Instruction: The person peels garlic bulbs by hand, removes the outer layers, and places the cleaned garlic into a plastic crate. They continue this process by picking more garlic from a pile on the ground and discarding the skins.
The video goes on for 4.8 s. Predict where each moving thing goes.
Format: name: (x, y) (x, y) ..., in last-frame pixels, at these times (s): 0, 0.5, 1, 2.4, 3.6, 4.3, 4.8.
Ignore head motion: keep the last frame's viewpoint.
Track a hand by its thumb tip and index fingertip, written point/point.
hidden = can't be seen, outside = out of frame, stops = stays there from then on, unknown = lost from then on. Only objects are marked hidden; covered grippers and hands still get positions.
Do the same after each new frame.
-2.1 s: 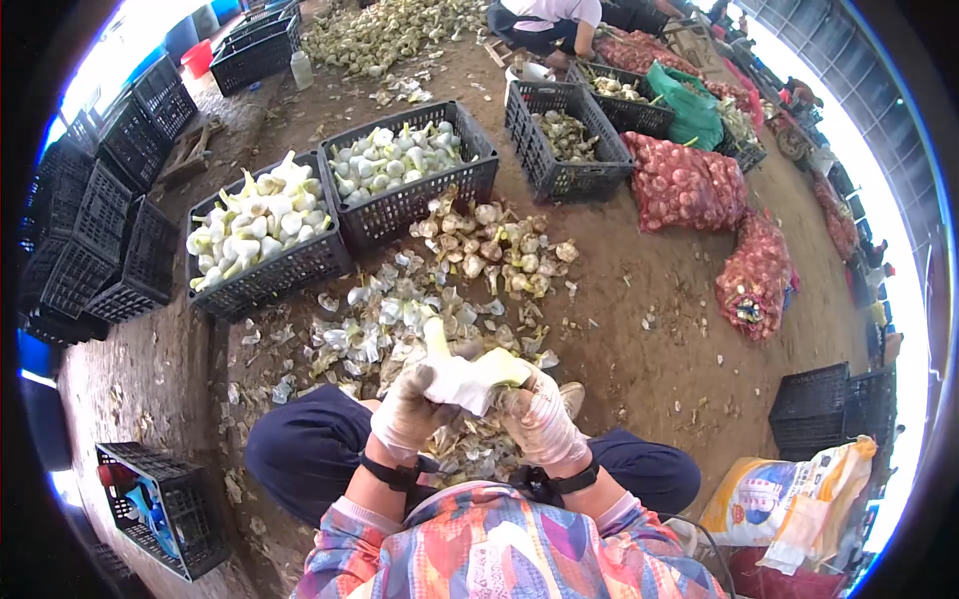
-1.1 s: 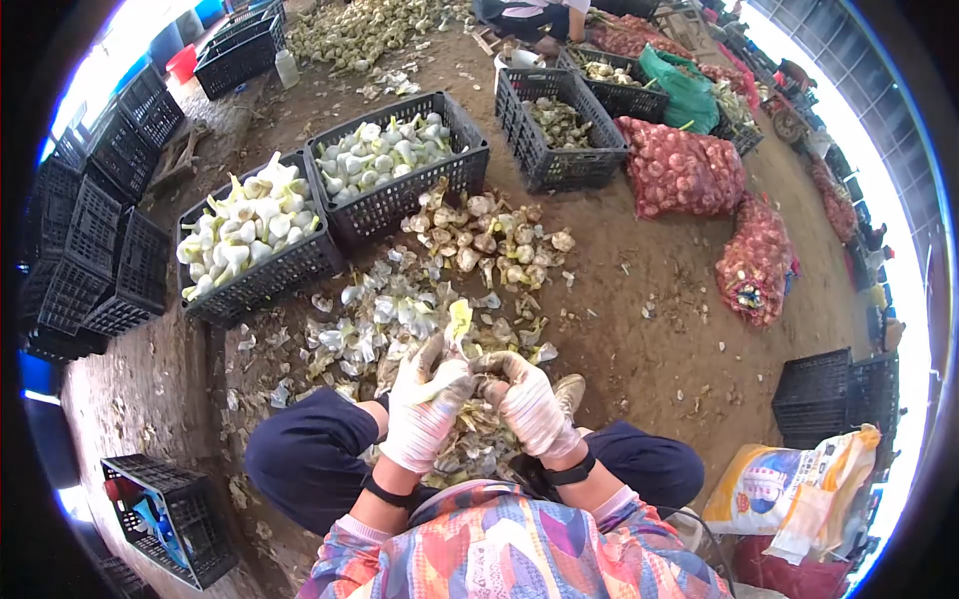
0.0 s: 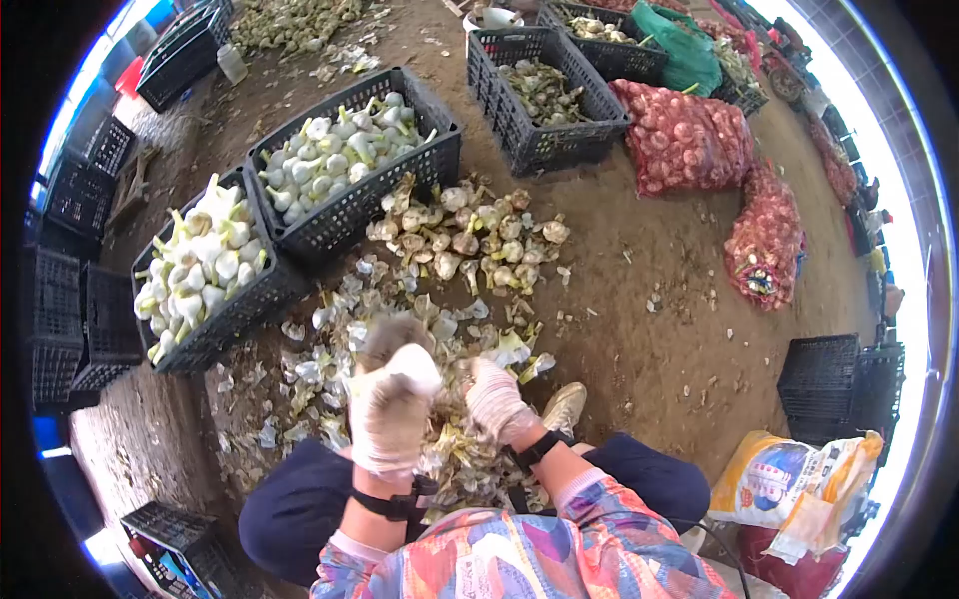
garlic bulb: hidden hidden (469, 365) (475, 500) (453, 455) (428, 412) hidden
left hand: (396, 364)/(389, 320) (401, 291)/(405, 287) (489, 388)/(453, 330) (490, 544)/(469, 468) (410, 449)/(415, 445) (421, 407)/(414, 375) (286, 308)/(295, 306)
right hand: (474, 378)/(476, 366) (528, 294)/(530, 283) (496, 372)/(483, 355) (495, 447)/(492, 420) (491, 465)/(464, 434) (459, 432)/(432, 408) (476, 250)/(478, 249)

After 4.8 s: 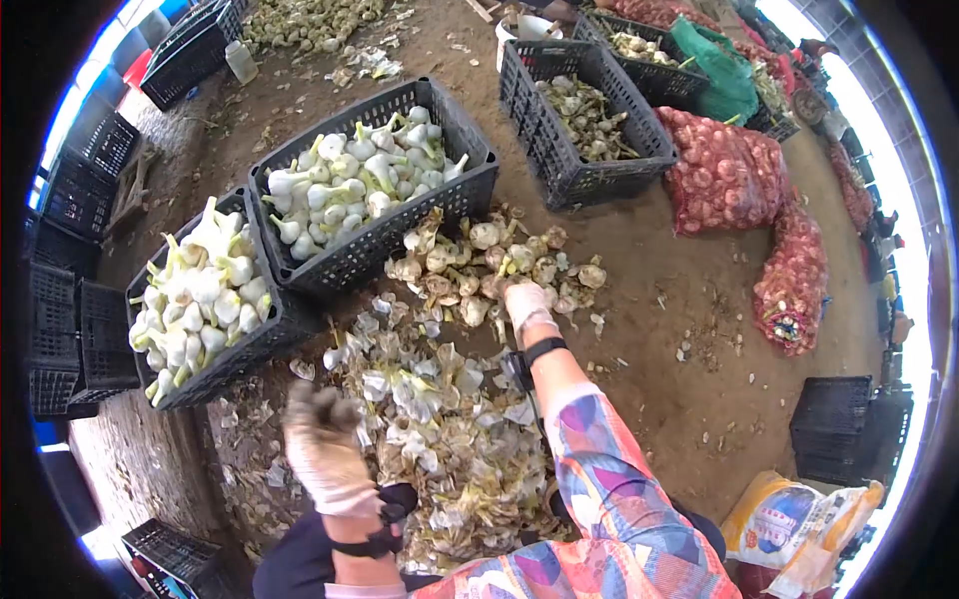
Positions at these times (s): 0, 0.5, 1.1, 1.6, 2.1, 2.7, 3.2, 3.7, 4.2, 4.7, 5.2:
garlic bulb: hidden (477, 335) (450, 519) (458, 574) outside (511, 574) outside (501, 584) (504, 587) (501, 587) (497, 597)
left hand: (299, 395)/(309, 387) (441, 408)/(401, 371) (488, 533)/(433, 476) outside/(439, 545) outside/(503, 597) outside/(504, 560) outside/(488, 570) (476, 578)/(475, 565) (494, 591)/(483, 568) (467, 577)/(470, 567) (473, 590)/(466, 569)
right hand: (507, 294)/(508, 292) (497, 334)/(490, 327) (476, 532)/(470, 504) (501, 569)/(479, 554) (521, 597)/(510, 575) (521, 541)/(525, 530) outside/(506, 559) outside/(508, 586) outside/(502, 587) outside/(506, 574) outside/(502, 580)

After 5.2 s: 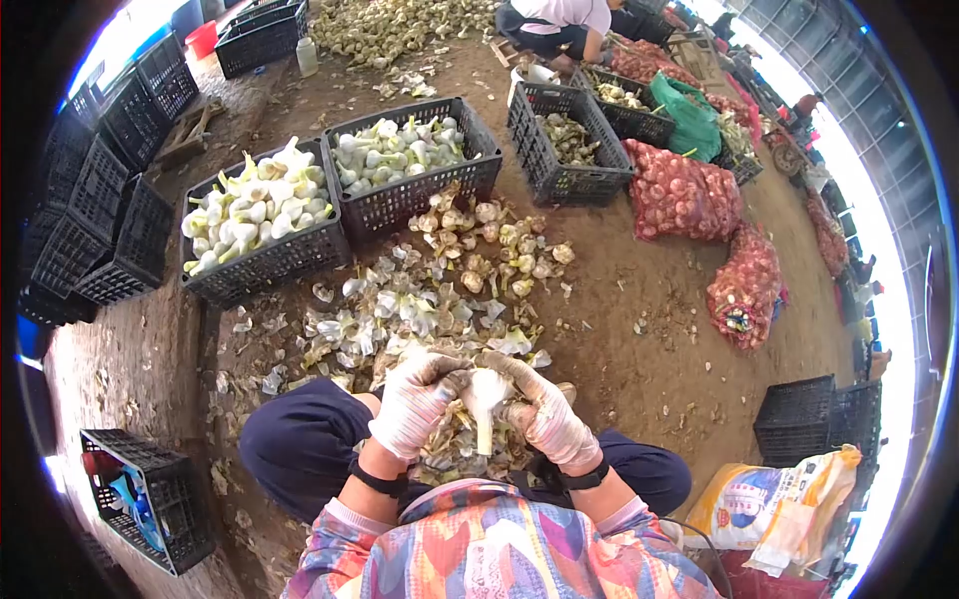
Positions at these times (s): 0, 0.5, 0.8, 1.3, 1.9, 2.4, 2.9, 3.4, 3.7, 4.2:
garlic bulb: (484, 389) (458, 368) (467, 358) (459, 376) (460, 381) (458, 402) (461, 400) (473, 376) (470, 375) (454, 358)
left hand: (465, 376)/(461, 361) (431, 344)/(432, 346) (402, 333)/(416, 329) (474, 398)/(468, 350) (466, 392)/(469, 352) (456, 401)/(479, 369) (462, 400)/(476, 364) (470, 399)/(445, 324) (480, 402)/(470, 339) (462, 379)/(444, 314)
right hand: (501, 407)/(491, 354) (466, 405)/(475, 359) (488, 388)/(480, 349) (497, 393)/(486, 352) (482, 404)/(488, 352) (476, 420)/(463, 378) (496, 392)/(479, 374) (494, 383)/(489, 367) (506, 349)/(499, 339) (477, 355)/(471, 346)

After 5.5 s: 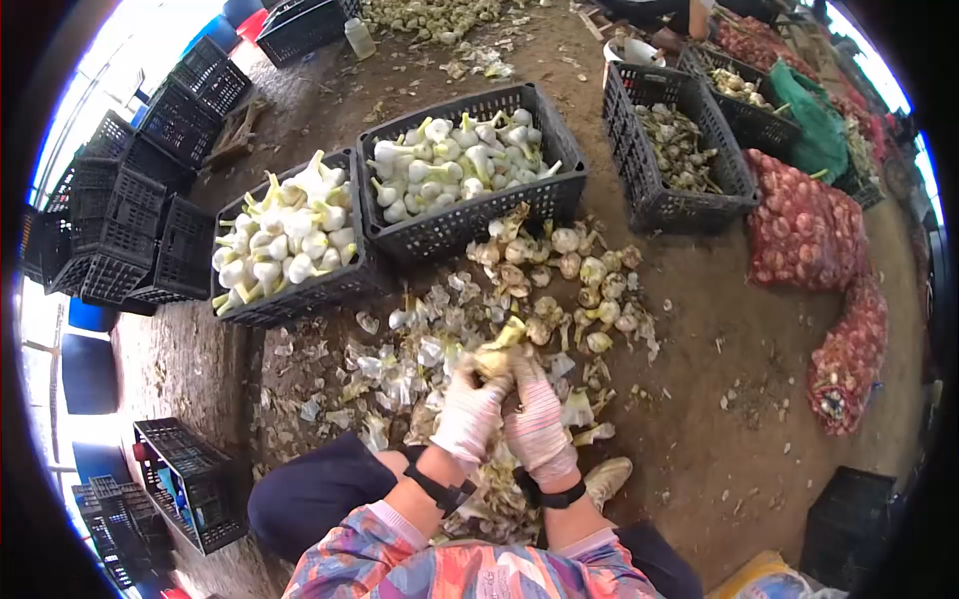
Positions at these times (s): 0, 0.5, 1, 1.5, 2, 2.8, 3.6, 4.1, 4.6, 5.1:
garlic bulb: (491, 361) (456, 490) (427, 541) (428, 527) (438, 563) (444, 526) (444, 530) (464, 516) (330, 327) hidden
left hand: (511, 377)/(501, 354) (482, 499)/(453, 452) (459, 567)/(422, 499) (431, 553)/(432, 493) outside/(446, 523) (421, 520)/(425, 505) (383, 476)/(409, 478) (446, 528)/(459, 505) (449, 424)/(453, 417) (484, 449)/(480, 448)
right hand: (519, 386)/(510, 354) (474, 515)/(473, 458) (459, 562)/(444, 524) (463, 553)/(455, 541) (466, 530)/(470, 516) (461, 559)/(459, 521) (472, 554)/(453, 550) (495, 528)/(478, 535) (358, 378)/(355, 350) (577, 268)/(582, 277)

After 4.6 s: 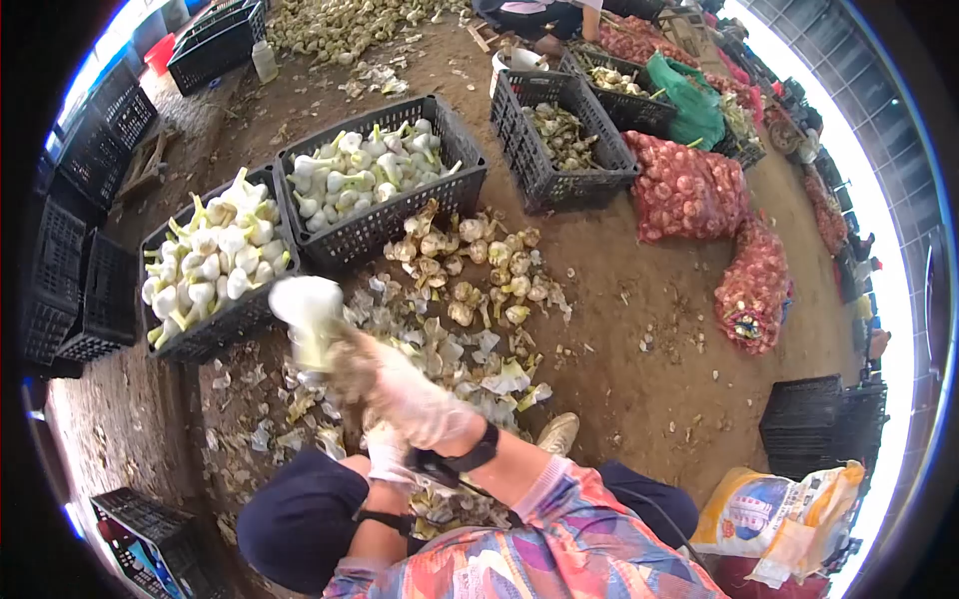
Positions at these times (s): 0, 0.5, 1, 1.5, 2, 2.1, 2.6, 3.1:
garlic bulb: hidden hidden (428, 388) (441, 453) (438, 500) (439, 492) (468, 503) (479, 489)
left hand: (400, 415)/(402, 410) (443, 426)/(438, 428) (452, 410)/(405, 363) (459, 470)/(435, 406) (430, 515)/(448, 485) (422, 499)/(448, 475) (469, 562)/(459, 478) (466, 510)/(455, 475)
right hand: (344, 341)/(327, 328) (487, 251)/(492, 259) (451, 368)/(441, 363) (455, 457)/(446, 417) (465, 493)/(456, 466) (473, 492)/(466, 470) (493, 435)/(493, 424) (497, 506)/(483, 461)

